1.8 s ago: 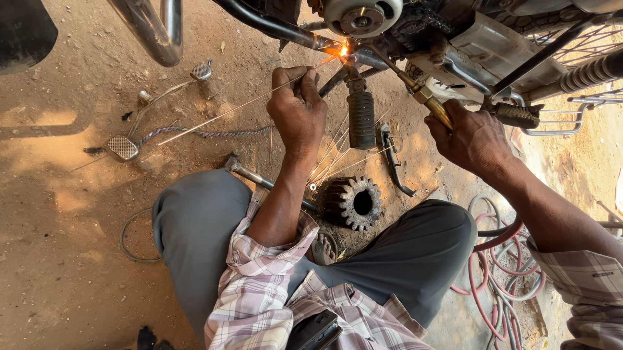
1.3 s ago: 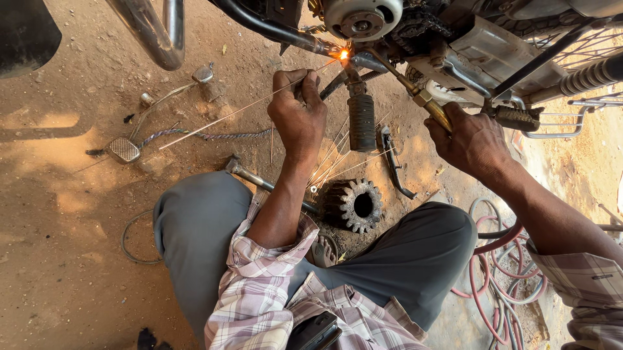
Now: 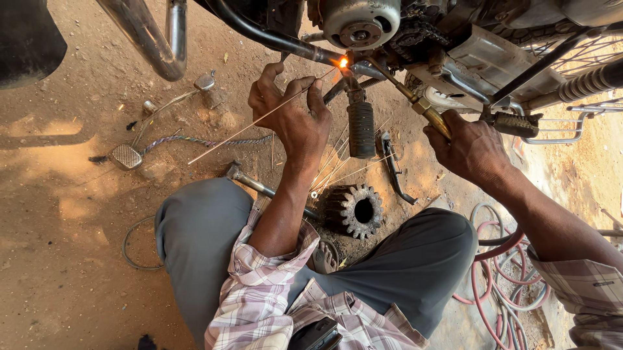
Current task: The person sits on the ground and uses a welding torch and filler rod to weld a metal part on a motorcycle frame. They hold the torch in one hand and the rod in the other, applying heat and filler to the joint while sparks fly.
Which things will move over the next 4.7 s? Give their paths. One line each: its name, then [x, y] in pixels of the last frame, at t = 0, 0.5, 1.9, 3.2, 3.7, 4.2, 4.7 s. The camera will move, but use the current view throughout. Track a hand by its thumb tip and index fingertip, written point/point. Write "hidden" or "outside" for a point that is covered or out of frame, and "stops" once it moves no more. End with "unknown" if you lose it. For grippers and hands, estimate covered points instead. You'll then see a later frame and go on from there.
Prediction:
brass gas welding torch: [422, 106] [422, 106] [420, 107] [418, 124] stops
thin copper-coloured filler rod: [263, 117] [261, 117] [260, 114] [250, 64] [239, 50] [233, 45] [231, 48]
left hand: [321, 86]/[314, 85] [321, 87]/[315, 87] [321, 87]/[315, 87] [322, 66]/[322, 58] [307, 60]/[305, 50] stops
right hand: [428, 132]/[445, 130] [427, 132]/[444, 129] [426, 134]/[443, 133] [423, 149]/[434, 145] stops

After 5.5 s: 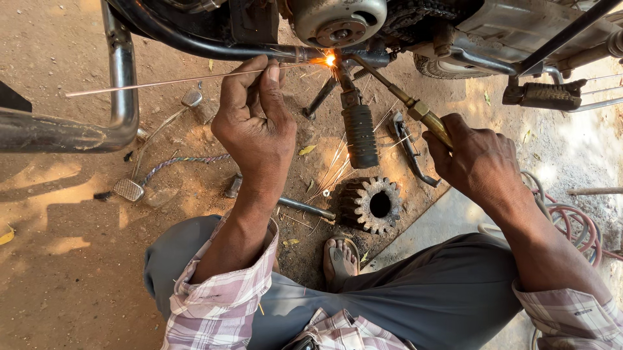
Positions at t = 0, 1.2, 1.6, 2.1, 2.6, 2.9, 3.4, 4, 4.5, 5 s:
thin copper-coloured filler rod: [196, 79] [198, 81] [202, 82] [201, 86] [207, 97] [215, 95] [218, 95] [219, 99] [219, 96] [224, 94]
left hand: [273, 73]/[269, 65] [274, 76]/[270, 66] [276, 74]/[269, 66] [275, 76]/[266, 68] [276, 77]/[267, 78] [277, 74]/[269, 82] [280, 76]/[268, 86] [280, 75]/[269, 80] stops
right hand: [428, 138]/[442, 128] [425, 137]/[439, 133] [423, 138]/[439, 134] [423, 139]/[440, 135] [422, 139]/[439, 139] stops

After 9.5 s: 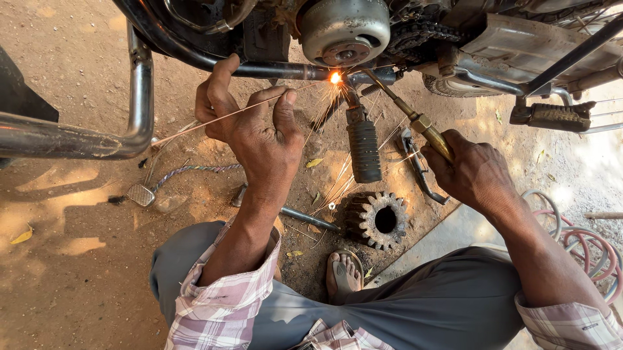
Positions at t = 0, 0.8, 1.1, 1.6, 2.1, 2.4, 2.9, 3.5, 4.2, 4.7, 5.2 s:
thin copper-coloured filler rod: [240, 111] [231, 115] [221, 114] stops
left hand: [295, 92]/[285, 95] [287, 96]/[282, 95] [285, 96]/[275, 91] [284, 96]/[269, 90] [284, 95]/[269, 91] [284, 96]/[270, 91] [284, 97]/[268, 93] [284, 95]/[269, 93] [285, 97]/[270, 95] [286, 96]/[271, 91] [284, 95]/[273, 91]

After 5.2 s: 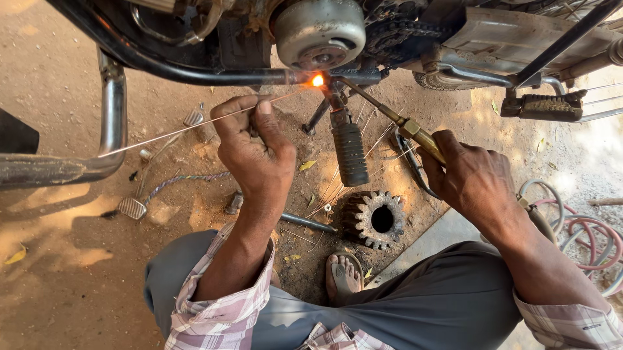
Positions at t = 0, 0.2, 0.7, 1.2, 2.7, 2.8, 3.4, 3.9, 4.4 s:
thin copper-coloured filler rod: [205, 122] [209, 124] [216, 123] [216, 121] [225, 123] stops

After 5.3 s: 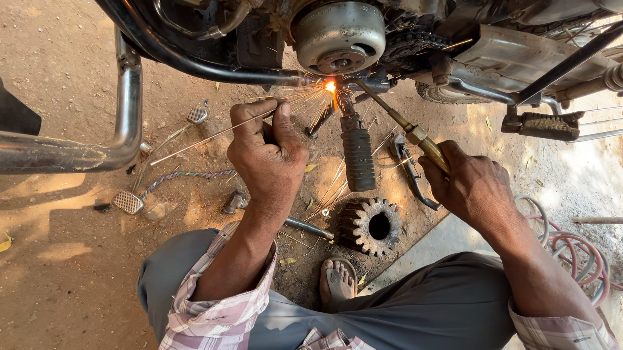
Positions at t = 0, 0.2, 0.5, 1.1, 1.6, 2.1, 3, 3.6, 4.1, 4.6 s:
right hand: [424, 163]/[439, 158] [424, 163]/[439, 158] [423, 163]/[439, 160] [422, 162]/[437, 157] [422, 163]/[438, 159] [422, 163]/[436, 159] [417, 163]/[432, 156] stops

